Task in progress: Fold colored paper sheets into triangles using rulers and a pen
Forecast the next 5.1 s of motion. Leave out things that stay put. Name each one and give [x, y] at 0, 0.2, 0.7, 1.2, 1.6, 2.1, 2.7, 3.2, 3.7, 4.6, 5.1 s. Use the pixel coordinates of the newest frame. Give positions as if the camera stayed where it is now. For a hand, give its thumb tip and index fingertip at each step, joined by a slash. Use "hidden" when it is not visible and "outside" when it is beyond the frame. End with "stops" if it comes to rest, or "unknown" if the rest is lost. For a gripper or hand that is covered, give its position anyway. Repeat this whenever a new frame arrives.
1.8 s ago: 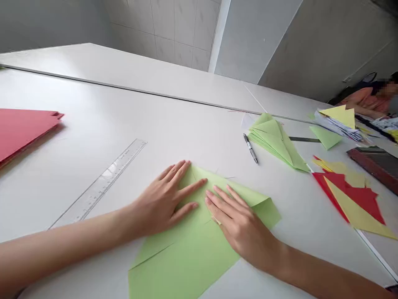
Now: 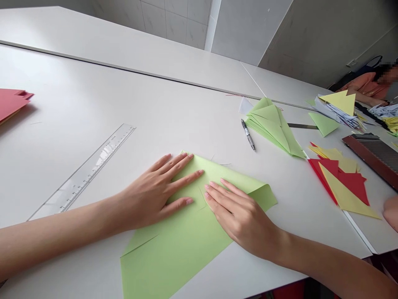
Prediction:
folded light green paper sheet: [190, 223] [190, 223] [190, 223] [186, 225] [187, 227] [188, 227] [188, 225] [187, 227] [189, 228] [182, 227] [181, 223]
right hand: [222, 204]/[205, 199] [222, 203]/[207, 202] [211, 213]/[205, 203] [210, 188]/[208, 165] [189, 177]/[189, 155] [195, 177]/[193, 157] [190, 171]/[185, 153] [177, 175]/[178, 149] [192, 182]/[192, 155] [202, 174]/[193, 155] [191, 178]/[201, 153]

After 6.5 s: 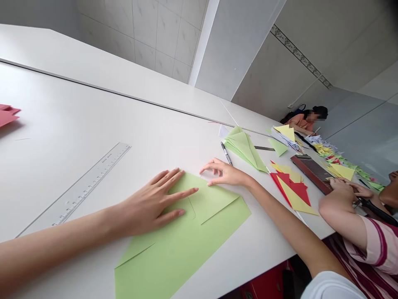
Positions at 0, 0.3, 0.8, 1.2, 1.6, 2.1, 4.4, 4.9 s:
folded light green paper sheet: [177, 233] [179, 232] [180, 233] [181, 228] [182, 226] [196, 219] [189, 207] [199, 210]
clear plastic ruler: [82, 188] [82, 188] [82, 188] [82, 188] [82, 188] [82, 188] [53, 226] [51, 263]
thin thread-like scrap: [206, 177] [206, 178] [201, 166] [203, 136] [208, 136] stops
left hand: [182, 212]/[198, 191] [181, 207]/[195, 185] [182, 206]/[194, 183] [176, 197]/[183, 179] [173, 193]/[176, 181] [175, 196]/[176, 178] [67, 271]/[92, 227] [69, 250]/[74, 245]
right hand: [207, 183]/[200, 174] [207, 180]/[208, 179] [202, 160]/[210, 165] [203, 137]/[201, 131] [171, 192]/[171, 172] [182, 188]/[188, 164] [210, 170]/[215, 159] unknown

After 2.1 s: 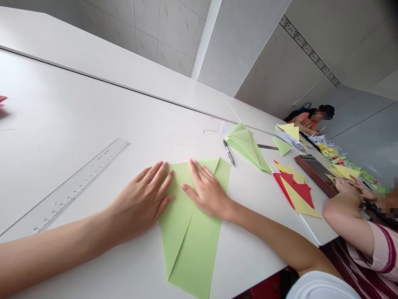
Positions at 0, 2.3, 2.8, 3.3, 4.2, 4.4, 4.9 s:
folded light green paper sheet: [194, 220] [187, 206] [198, 212] [198, 212] [195, 220] [194, 217] [194, 212]
clear plastic ruler: [73, 184] [37, 225] [34, 264] [126, 223] [186, 212] [195, 213] [200, 212]
left hand: [173, 197]/[174, 176] [47, 278]/[79, 229] [50, 255]/[58, 248] [81, 220]/[99, 190] outside/[205, 256] [183, 287]/[200, 249] [193, 266]/[203, 244]
right hand: [180, 187]/[188, 162] [210, 169]/[216, 157] unknown

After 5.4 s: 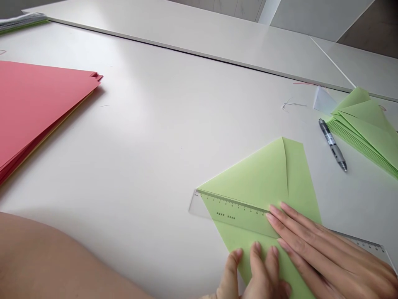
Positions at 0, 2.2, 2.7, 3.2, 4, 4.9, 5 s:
folded light green paper sheet: [272, 220] [269, 213] [270, 214] [273, 218] [274, 221] [271, 217] [270, 217]
clear plastic ruler: [288, 228] [259, 210] [259, 210] [275, 221] [280, 224] [266, 213] [265, 213]
right hand: [292, 248]/[273, 229] [304, 230]/[300, 211] [304, 227]/[300, 211] [305, 232]/[298, 216] [306, 235]/[298, 220] [303, 228]/[297, 212] [302, 228]/[297, 211]

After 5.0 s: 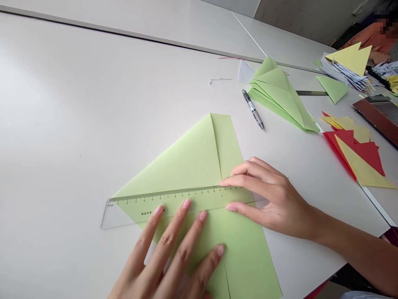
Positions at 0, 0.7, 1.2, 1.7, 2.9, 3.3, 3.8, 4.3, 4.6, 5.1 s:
folded light green paper sheet: [204, 203] [211, 209] [213, 216] [211, 221] [221, 244] [210, 206] [186, 193] [191, 193] [192, 191] [191, 190]
clear plastic ruler: [198, 202] [204, 201] [204, 209] [204, 214] [242, 134] [226, 158] [197, 210] [200, 207] [200, 202] [200, 202]
right hand: [229, 202]/[224, 189] [231, 204]/[218, 192] [232, 210]/[219, 204] [228, 216]/[208, 208] [269, 162]/[256, 161] [250, 178]/[232, 159] [178, 206]/[176, 169] [207, 250]/[193, 180] [202, 244]/[192, 178] [204, 236]/[194, 175]

